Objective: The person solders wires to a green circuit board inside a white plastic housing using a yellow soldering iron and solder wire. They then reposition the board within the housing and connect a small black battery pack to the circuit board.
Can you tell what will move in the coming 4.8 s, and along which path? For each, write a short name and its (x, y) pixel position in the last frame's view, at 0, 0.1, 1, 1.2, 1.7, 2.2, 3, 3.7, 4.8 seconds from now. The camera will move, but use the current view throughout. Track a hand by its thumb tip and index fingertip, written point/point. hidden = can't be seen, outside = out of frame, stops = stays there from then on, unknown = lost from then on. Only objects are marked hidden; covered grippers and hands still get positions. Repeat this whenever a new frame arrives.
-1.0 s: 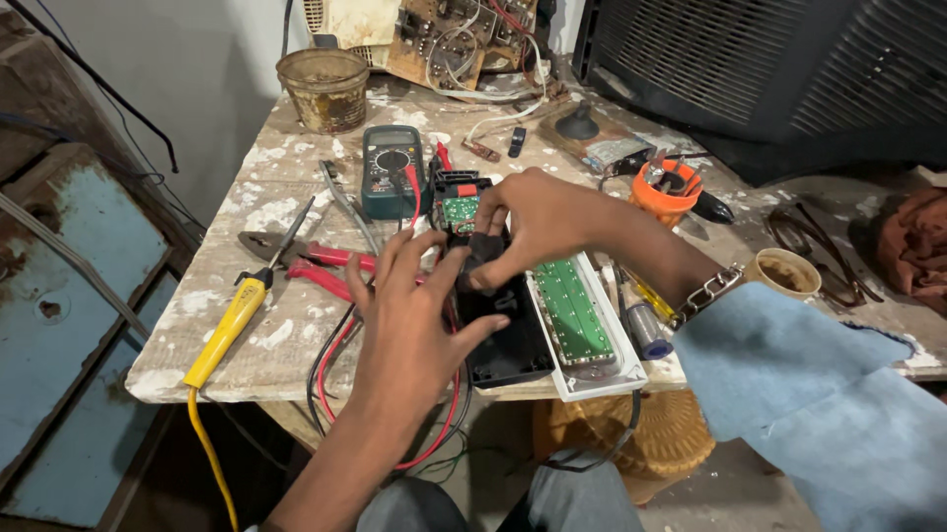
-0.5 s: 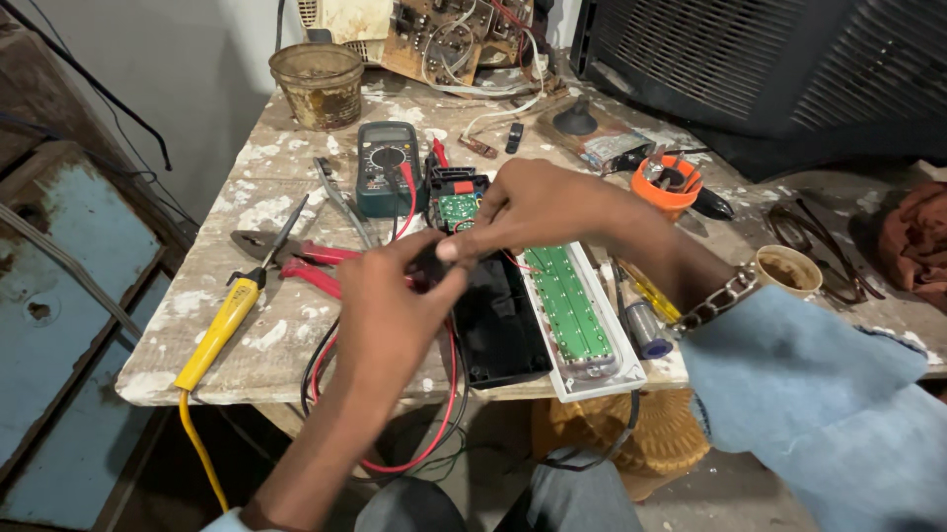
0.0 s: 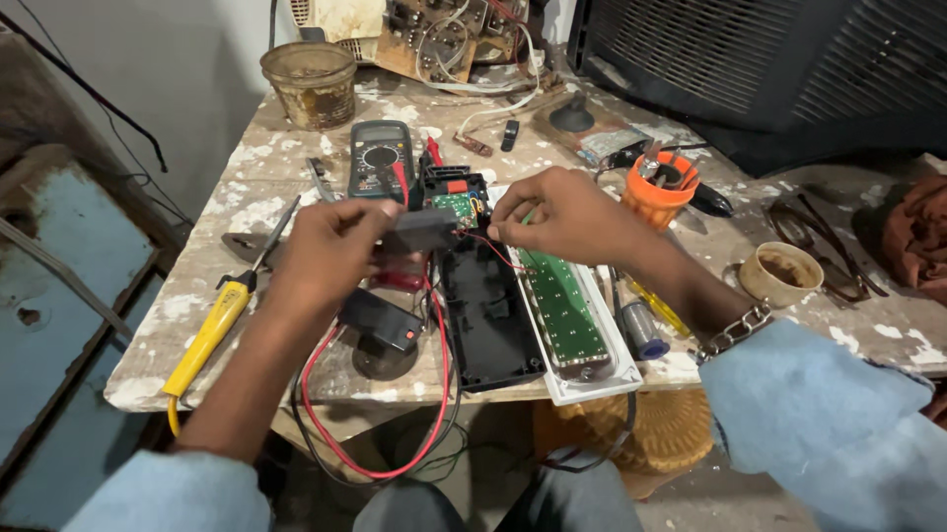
black rectangular battery pack: (419, 231) (408, 221) (392, 213) (390, 212) (400, 212) (396, 210) (411, 192) (431, 200) (430, 212)
left hand: (392, 211)/(404, 222) (377, 190)/(397, 212) (368, 169)/(388, 201) (361, 172)/(380, 202) (378, 200)/(391, 201) (366, 188)/(382, 205) (391, 160)/(395, 184) (279, 128)/(314, 157) (412, 210)/(409, 206)
right hand: (497, 234)/(497, 226) (501, 238)/(498, 229) (449, 239)/(440, 222) (447, 229)/(442, 214) (455, 224)/(446, 212) (457, 228)/(448, 211) (437, 223)/(435, 176) (454, 230)/(449, 181) (457, 230)/(444, 188)

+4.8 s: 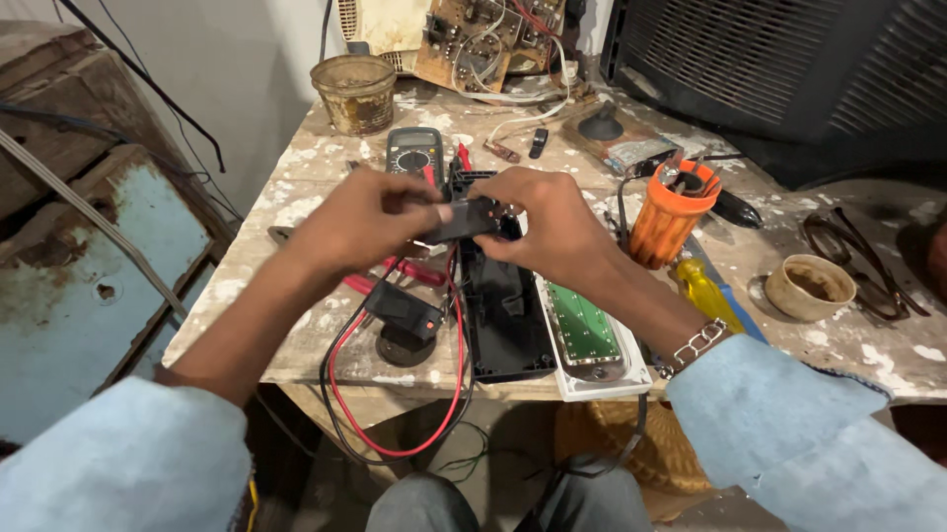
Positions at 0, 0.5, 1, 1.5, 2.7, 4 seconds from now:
black rectangular battery pack: (459, 220) (440, 223) (450, 220) (480, 223) (527, 186) (493, 264)
black battery pack with red terminal mark: (404, 310) (404, 310) (404, 310) hidden (419, 280) (428, 278)
left hand: (442, 218)/(440, 214) (421, 238)/(424, 211) (437, 233)/(423, 206) (489, 236)/(474, 200) (430, 312)/(425, 271) (430, 254)/(442, 281)
right hand: (484, 239)/(473, 197) (483, 239)/(469, 188) (495, 226)/(479, 185) (507, 244)/(489, 197) (518, 209)/(533, 158) (495, 290)/(484, 245)

